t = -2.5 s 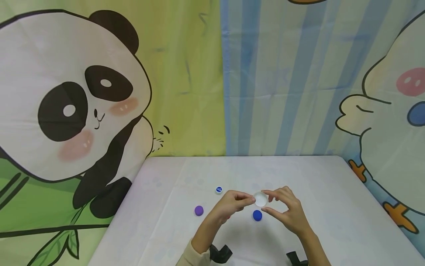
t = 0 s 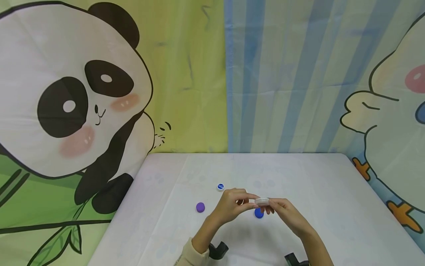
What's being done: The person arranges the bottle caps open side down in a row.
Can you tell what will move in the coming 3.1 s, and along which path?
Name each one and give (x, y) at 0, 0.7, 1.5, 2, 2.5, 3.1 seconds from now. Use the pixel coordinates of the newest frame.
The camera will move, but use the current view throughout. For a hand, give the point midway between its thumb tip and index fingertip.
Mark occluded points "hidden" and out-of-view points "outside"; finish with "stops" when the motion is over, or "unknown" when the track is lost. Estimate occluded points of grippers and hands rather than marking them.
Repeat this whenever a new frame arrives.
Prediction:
large white bottle cap: (263, 202) (263, 202) (263, 202) (263, 201) (269, 187) (275, 189)
left hand: (257, 204) (257, 204) (257, 204) (259, 203) (265, 189) (271, 190)
right hand: (264, 206) (265, 206) (263, 204) (264, 204) (271, 190) (276, 191)

